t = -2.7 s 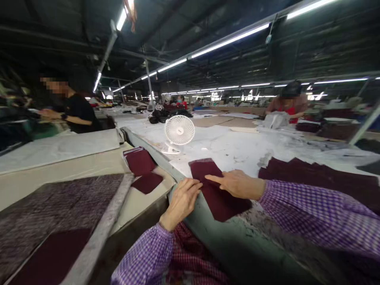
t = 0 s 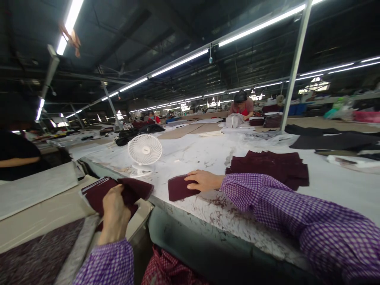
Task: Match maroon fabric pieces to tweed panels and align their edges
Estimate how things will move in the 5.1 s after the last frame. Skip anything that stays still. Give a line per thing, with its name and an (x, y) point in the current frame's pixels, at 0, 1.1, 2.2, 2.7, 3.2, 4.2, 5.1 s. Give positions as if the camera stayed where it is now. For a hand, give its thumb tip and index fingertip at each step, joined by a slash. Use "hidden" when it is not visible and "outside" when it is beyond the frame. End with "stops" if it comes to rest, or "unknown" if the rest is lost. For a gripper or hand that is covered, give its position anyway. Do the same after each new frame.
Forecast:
maroon fabric piece: (183, 188) (178, 188) (201, 165) (195, 205) (194, 218) (202, 212) (204, 210)
maroon fabric piece: hidden hidden (189, 188) (185, 188) (181, 187) stops
right hand: (187, 187)/(184, 181) (184, 212)/(181, 176) (198, 159)/(197, 160) (193, 186)/(181, 188) (199, 194)/(192, 176) (209, 189)/(204, 190) (208, 189)/(198, 188)

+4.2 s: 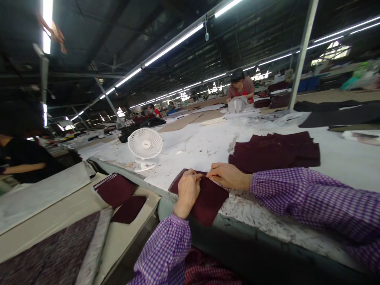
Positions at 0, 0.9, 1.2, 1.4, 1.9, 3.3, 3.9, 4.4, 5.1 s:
maroon fabric piece: (207, 199) (207, 199) (205, 202) (204, 203) (201, 204) (199, 194) stops
left hand: (199, 177)/(204, 177) (189, 187)/(194, 186) (185, 190)/(191, 189) (185, 190)/(191, 189) (182, 192)/(186, 191) (182, 188)/(186, 190) (179, 189)/(182, 191) (179, 190)/(180, 189) (180, 190)/(183, 190)
right hand: (212, 177)/(207, 179) (211, 178)/(201, 178) (214, 178)/(202, 181) (213, 177)/(200, 182) (207, 181)/(189, 188) (196, 170)/(192, 173) (191, 189)/(183, 188) (192, 189)/(183, 190) (191, 190)/(184, 192)

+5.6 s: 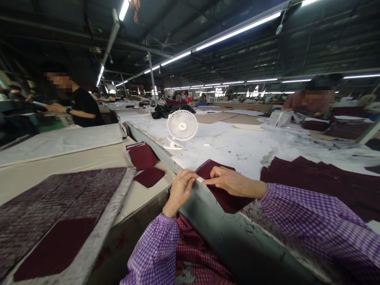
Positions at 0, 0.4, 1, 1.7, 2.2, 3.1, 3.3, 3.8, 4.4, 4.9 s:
maroon fabric piece: (229, 189) (232, 190) (297, 182) (296, 176) stops
maroon fabric piece: hidden hidden (225, 181) (227, 191) (233, 196) (228, 193) (228, 192) (224, 193) (221, 193) (233, 184)
left hand: (196, 178)/(201, 179) (204, 181)/(208, 175) (209, 194)/(207, 183) (203, 174)/(199, 177) (218, 175)/(219, 174) (218, 172)/(221, 175) (218, 171)/(221, 175) (205, 175)/(209, 178) (203, 176)/(208, 178) (213, 171)/(215, 174)
right hand: (216, 184)/(203, 184) (222, 179)/(222, 178) (282, 153)/(280, 147) (227, 206)/(217, 196) (230, 212)/(224, 204) (229, 174)/(220, 168) (230, 177)/(221, 169) (232, 178)/(218, 175) (222, 178)/(211, 172) (229, 167)/(222, 164)

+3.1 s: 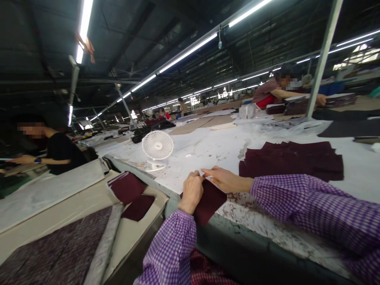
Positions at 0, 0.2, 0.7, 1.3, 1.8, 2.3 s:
maroon fabric piece: (207, 201) (207, 200) (206, 202) (206, 201) (215, 188) (212, 192)
left hand: (201, 180)/(206, 182) (202, 179)/(206, 182) (189, 188)/(194, 189) (187, 190)/(193, 190) (196, 181)/(200, 183) (191, 184)/(193, 184)
right hand: (210, 180)/(201, 176) (212, 181)/(203, 176) (215, 182)/(203, 182) (206, 185)/(195, 182) (210, 172)/(203, 171) (206, 180)/(197, 182)

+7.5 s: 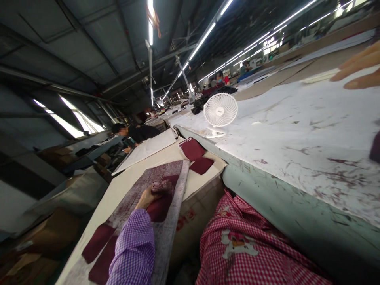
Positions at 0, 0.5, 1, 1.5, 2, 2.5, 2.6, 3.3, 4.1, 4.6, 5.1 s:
tweed panel with maroon section: (161, 188) (154, 193) (150, 162) (252, 150) (273, 148) (278, 153) (281, 151) stops
maroon fabric piece: (158, 208) (158, 210) (164, 195) (281, 189) (321, 180) (358, 177) (342, 174) (329, 172) (311, 183) (303, 179) (337, 179)
left hand: (160, 195)/(160, 188) (147, 203)/(149, 195) (151, 175)/(148, 163) (243, 164)/(234, 152) (283, 179)/(293, 170) (304, 184)/(312, 187) (306, 186)/(315, 189) (285, 177)/(288, 179) (272, 147)/(270, 142) (252, 147)/(250, 144) (318, 190)/(314, 183)

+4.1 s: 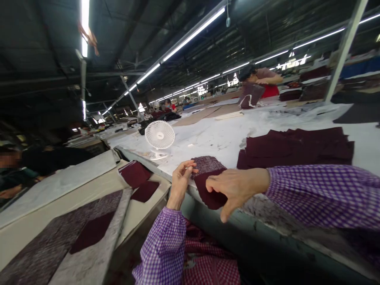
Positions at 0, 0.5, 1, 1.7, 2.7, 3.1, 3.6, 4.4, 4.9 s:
maroon fabric piece: (213, 189) (209, 188) (223, 184) (239, 142) (226, 207) (232, 204) (231, 203) (232, 203) (234, 203)
left hand: (193, 166)/(193, 162) (180, 168)/(180, 165) (217, 193)/(216, 189) (210, 182)/(211, 178) (186, 176)/(192, 169) (226, 178)/(231, 177) (223, 177)/(230, 173) (222, 177)/(230, 177) (223, 178)/(230, 179)
right hand: (221, 218)/(213, 194) (217, 205)/(218, 195) (214, 174)/(226, 175) (229, 135)/(240, 140) (231, 189)/(211, 174) (234, 182)/(221, 170) (237, 171)/(232, 173) (234, 175)/(234, 176) (233, 174)/(229, 177)

